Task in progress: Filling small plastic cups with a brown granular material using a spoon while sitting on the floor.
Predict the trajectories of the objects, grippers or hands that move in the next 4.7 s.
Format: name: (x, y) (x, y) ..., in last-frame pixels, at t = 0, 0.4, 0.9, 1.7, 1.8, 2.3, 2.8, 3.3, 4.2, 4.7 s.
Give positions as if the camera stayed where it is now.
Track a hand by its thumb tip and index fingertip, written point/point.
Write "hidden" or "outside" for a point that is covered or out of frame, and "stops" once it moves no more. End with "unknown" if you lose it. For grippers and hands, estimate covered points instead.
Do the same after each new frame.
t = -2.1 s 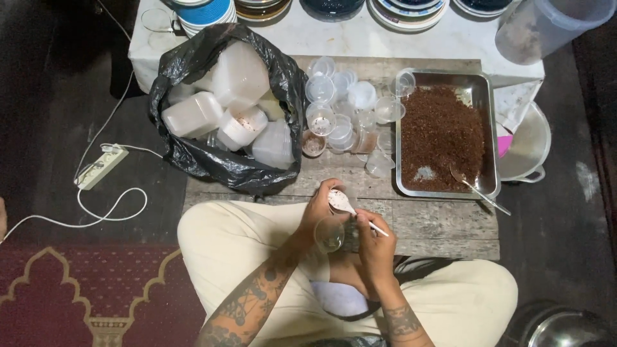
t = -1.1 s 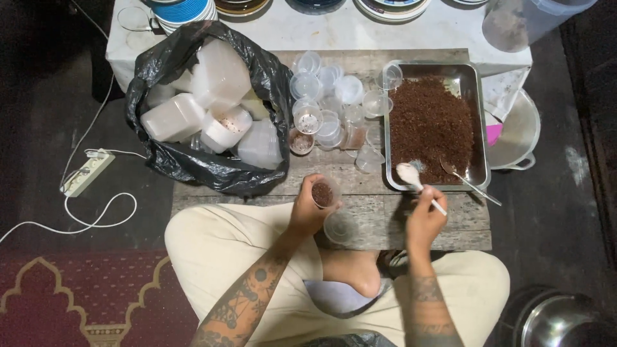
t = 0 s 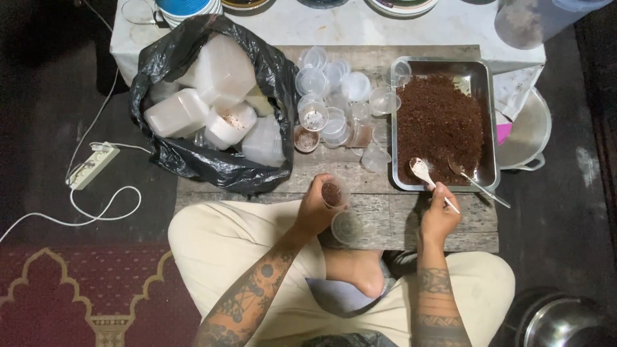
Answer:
white plastic spoon: (432, 183) (361, 210) (358, 206) (349, 203) stops
right hand: (440, 188)/(439, 183) (364, 215)/(361, 212) (365, 209)/(361, 203) (354, 207)/(352, 202) (359, 206)/(354, 201) (362, 207)/(357, 202) (357, 205)/(354, 200) (356, 204)/(354, 199) (356, 207)/(353, 201) (356, 208)/(351, 205)

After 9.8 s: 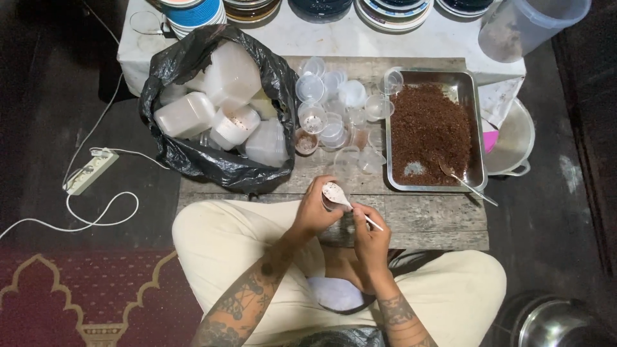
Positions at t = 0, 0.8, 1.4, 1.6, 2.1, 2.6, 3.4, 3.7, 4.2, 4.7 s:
white plastic spoon: (351, 206) (356, 210) (427, 179) (425, 175) (403, 199) (362, 214) (351, 217) (350, 212) (347, 200) (353, 199)
left hand: (343, 209)/(336, 180) (345, 208)/(339, 179) (340, 209)/(330, 180) (341, 210)/(330, 181) (339, 219)/(326, 185) (339, 210)/(334, 183) (337, 220)/(332, 188) (343, 211)/(335, 183) (340, 200)/(332, 177) (338, 196)/(335, 175)
right hand: (358, 209)/(354, 203) (363, 212)/(358, 208) (431, 182)/(431, 179) (427, 177)/(427, 173) (411, 202)/(410, 197) (366, 217)/(363, 212) (358, 218)/(354, 213) (355, 213)/(351, 208) (352, 200)/(348, 199) (357, 199)/(353, 199)

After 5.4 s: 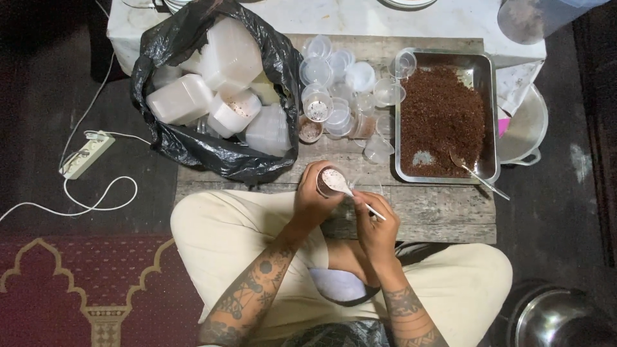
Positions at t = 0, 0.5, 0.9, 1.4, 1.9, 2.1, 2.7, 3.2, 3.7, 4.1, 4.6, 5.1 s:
small clear plastic cup with hinged lid: (331, 181) (333, 182) (333, 185) (333, 181) (334, 182) (335, 182) (337, 188) stops
white plastic spoon: (352, 194) (352, 194) (349, 196) (405, 189) (433, 172) (428, 170) (385, 203) (358, 205) (358, 204) (356, 205) (361, 205) (354, 206)
left hand: (339, 183)/(334, 169) (343, 191)/(332, 167) (345, 193)/(334, 168) (346, 193)/(335, 164) (346, 194)/(334, 165) (345, 194)/(335, 167) (345, 199)/(339, 170) (351, 203)/(343, 174) (352, 200)/(342, 179) (350, 200)/(335, 172) (351, 210)/(340, 173) (354, 196)/(340, 175)
right hand: (357, 196)/(353, 192) (354, 197)/(352, 193) (352, 195)/(350, 192) (417, 192)/(407, 187) (435, 176)/(435, 172) (432, 174)/(433, 168) (391, 208)/(390, 200) (358, 209)/(358, 203) (363, 207)/(360, 201) (360, 207)/(356, 203) (368, 207)/(362, 202) (357, 209)/(353, 203)

